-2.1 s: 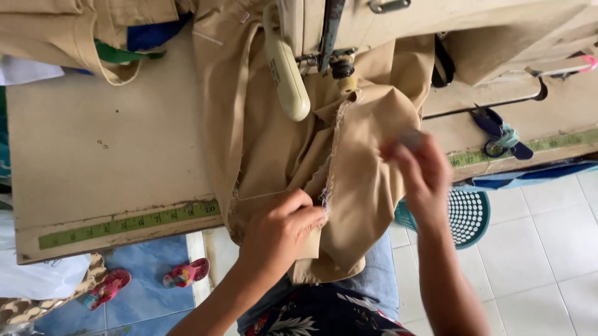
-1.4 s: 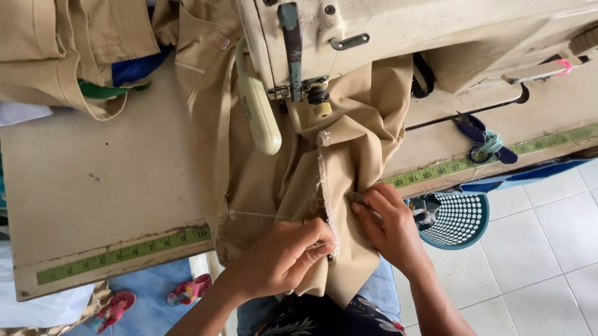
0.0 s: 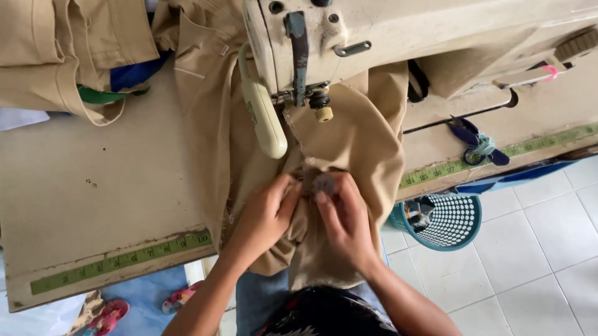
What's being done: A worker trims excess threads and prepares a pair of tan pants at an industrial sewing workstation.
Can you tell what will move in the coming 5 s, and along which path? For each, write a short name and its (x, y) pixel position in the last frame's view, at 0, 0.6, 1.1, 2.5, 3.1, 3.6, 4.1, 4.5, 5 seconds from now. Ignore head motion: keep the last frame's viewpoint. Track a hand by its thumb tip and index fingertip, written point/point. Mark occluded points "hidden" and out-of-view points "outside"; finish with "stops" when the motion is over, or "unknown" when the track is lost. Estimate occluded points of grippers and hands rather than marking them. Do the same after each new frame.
tan pants: (304, 159) (300, 157) (302, 155) (300, 158) (301, 164) (299, 167) (293, 171) (293, 173) (290, 175)
razor blade: (323, 185) (297, 191) (298, 192) (306, 186) (325, 213) (315, 221) (292, 240) (291, 244) (286, 252)
left hand: (300, 189)/(303, 191) (292, 200)/(291, 206) (287, 202)/(288, 211) (274, 216)/(269, 232) (320, 244)/(319, 238) (300, 250)/(285, 259) (293, 256)/(271, 269) (286, 265)/(265, 276) (277, 276)/(258, 286)
right hand: (321, 193)/(325, 199) (300, 195)/(305, 193) (303, 198)/(304, 194) (310, 194)/(313, 199) (325, 222)/(320, 218) (320, 231)/(326, 238) (298, 247)/(304, 247) (299, 252)/(310, 253) (293, 265)/(304, 261)

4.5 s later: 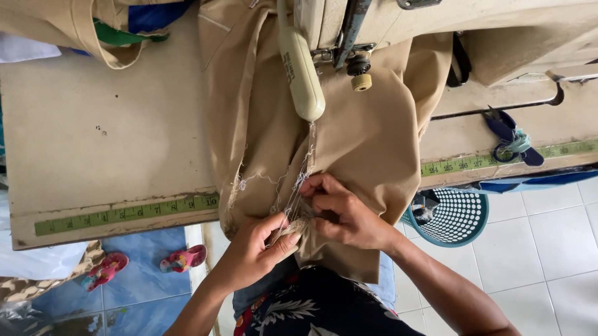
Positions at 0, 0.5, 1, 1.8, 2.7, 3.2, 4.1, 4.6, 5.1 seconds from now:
tan pants: (316, 140) (313, 142) (316, 143) (324, 141) (337, 150) (332, 135) (357, 178) (325, 150) (311, 140)
razor blade: (306, 214) (299, 222) (312, 233) (432, 154) (384, 219) (362, 249) (557, 276) (402, 229) (294, 189)
left hand: (297, 235)/(275, 244) (288, 245)/(267, 253) (284, 239)/(293, 239) (348, 226)/(347, 227) (338, 112)/(348, 120) (313, 98)/(321, 93) (328, 197)/(332, 200) (305, 183)/(301, 196) (286, 213)/(277, 223)
right hand: (314, 223)/(325, 225) (306, 236)/(317, 233) (320, 246)/(323, 247) (427, 164)/(423, 179) (382, 252)/(377, 232) (363, 257)/(362, 263) (540, 286)/(542, 298) (399, 241)/(381, 239) (301, 192)/(307, 196)

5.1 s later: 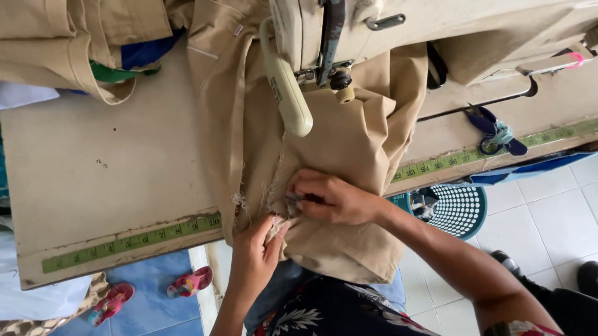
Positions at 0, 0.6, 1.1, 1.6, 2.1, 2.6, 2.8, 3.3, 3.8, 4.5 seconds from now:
razor blade: (292, 203) (285, 170) (293, 177) (300, 183) (294, 199) (296, 203) (297, 210) (299, 184) (293, 198) (291, 210)
left hand: (287, 227)/(280, 237) (282, 248)/(291, 225) (295, 206)/(292, 210) (284, 227)/(292, 213) (282, 228)/(279, 234) (274, 234)/(279, 229) (270, 235)/(271, 239) (292, 211)/(291, 211) (268, 226)/(285, 222) (261, 234)/(273, 234)
right hand: (299, 205)/(305, 208) (290, 175)/(287, 170) (301, 157)/(306, 153) (303, 190)/(314, 196) (304, 205)/(302, 205) (306, 210)/(308, 213) (306, 216)/(314, 222) (299, 194)/(308, 191) (299, 201)/(298, 202) (300, 218)/(303, 220)

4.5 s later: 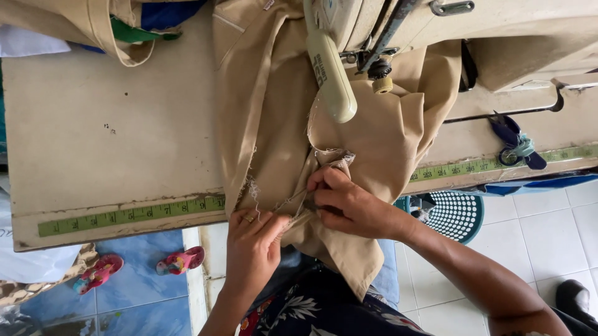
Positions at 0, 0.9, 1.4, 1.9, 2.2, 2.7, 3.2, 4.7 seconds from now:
razor blade: (310, 202) (325, 176) (311, 210) (309, 221) (307, 226) (315, 204) hidden (311, 210)
left hand: (275, 223)/(287, 225) (315, 215)/(307, 221) (305, 225)/(296, 236) (293, 238)/(290, 248) (282, 254)/(274, 263) (267, 245)/(276, 237) (327, 241)/(322, 232) (299, 228)/(298, 233)
right hand: (319, 212)/(322, 213) (329, 186)/(337, 188) (320, 217)/(323, 220) (317, 225)/(325, 232) (317, 231)/(325, 237) (319, 212)/(325, 217) (332, 193)/(335, 189) (321, 220)/(320, 219)

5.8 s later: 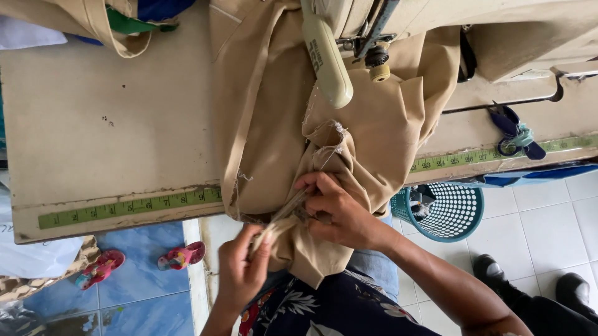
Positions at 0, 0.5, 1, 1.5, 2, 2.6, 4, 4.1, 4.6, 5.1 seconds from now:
tan pants: (322, 129) (322, 131) (321, 133) (325, 131) (331, 135) (344, 129) (334, 119) stops
razor blade: (301, 213) (299, 217) (308, 184) (398, 221) (396, 210) (383, 211) (364, 150) (347, 159) (337, 157) (328, 150)
left hand: (268, 240)/(273, 240) (248, 250)/(253, 253) (309, 249)/(308, 240) (287, 200)/(296, 198) (276, 218)/(263, 191) (287, 230)/(318, 210) (331, 182)/(329, 155) (335, 182)/(331, 149) (340, 188)/(329, 145) (334, 185)/(323, 136)
right hand: (313, 226)/(318, 226) (311, 231)/(314, 230) (312, 192)/(322, 199) (398, 230)/(399, 240) (395, 220)/(406, 234) (384, 222)/(398, 230) (376, 150)/(363, 171) (356, 162)/(360, 181) (343, 159)/(353, 175) (333, 153)/(344, 169)

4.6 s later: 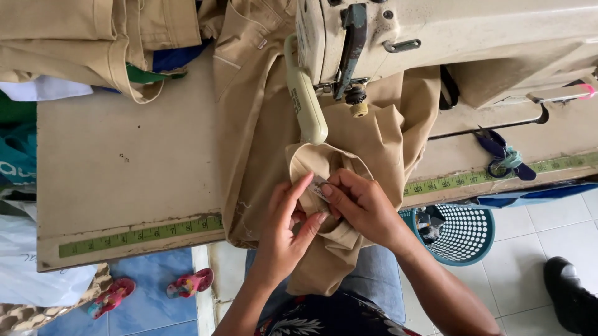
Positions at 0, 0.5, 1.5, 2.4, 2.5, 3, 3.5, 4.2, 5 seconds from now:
razor blade: (319, 187) (311, 181) (311, 208) (303, 210) (302, 212) (297, 221) (292, 229) (284, 197) hidden
left hand: (322, 215)/(311, 177) (317, 212)/(305, 169) (317, 228)/(306, 177) (299, 227)/(303, 195) (298, 230)/(303, 209) (300, 244)/(297, 195) (268, 222)/(250, 181) (266, 222)/(265, 210) (268, 210)/(259, 206)
right hand: (324, 189)/(334, 203) (315, 183)/(327, 197) (314, 213)/(327, 219) (305, 216)/(313, 220) (303, 216)/(315, 223) (301, 220)/(319, 224) (297, 236)/(300, 229) (287, 202)/(286, 208) (271, 186)/(280, 189)

